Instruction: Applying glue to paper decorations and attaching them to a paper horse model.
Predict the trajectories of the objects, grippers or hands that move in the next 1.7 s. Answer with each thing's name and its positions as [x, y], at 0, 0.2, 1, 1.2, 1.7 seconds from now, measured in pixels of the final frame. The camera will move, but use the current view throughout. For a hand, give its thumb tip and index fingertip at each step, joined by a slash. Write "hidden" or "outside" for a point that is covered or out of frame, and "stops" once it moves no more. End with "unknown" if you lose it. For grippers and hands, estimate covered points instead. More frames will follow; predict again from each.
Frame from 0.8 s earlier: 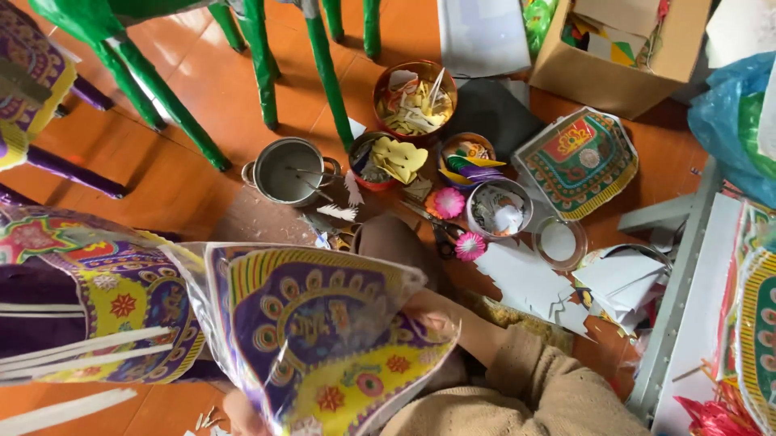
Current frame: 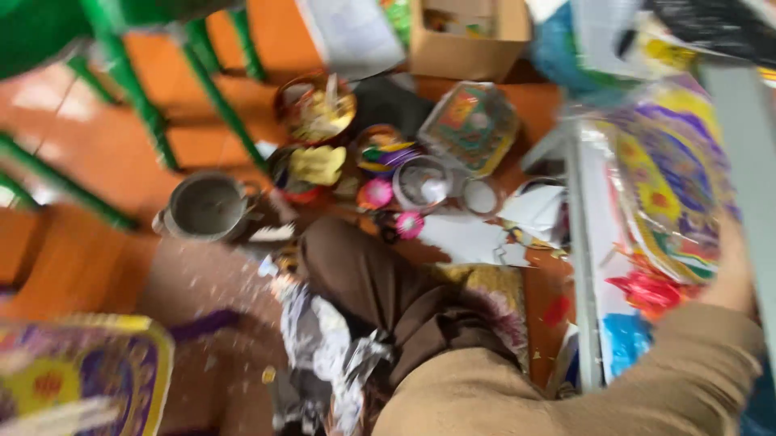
plastic bag of purple and yellow paper decorations: [661, 182] [644, 181] hidden hidden hidden
crumpled grey cloth: [325, 357] [329, 357] [333, 387] [339, 377] [347, 349]
right hand: [697, 253]/[715, 198] [654, 182]/[649, 190] [369, 334]/[338, 327] [312, 357]/[316, 345] [310, 340]/[288, 326]

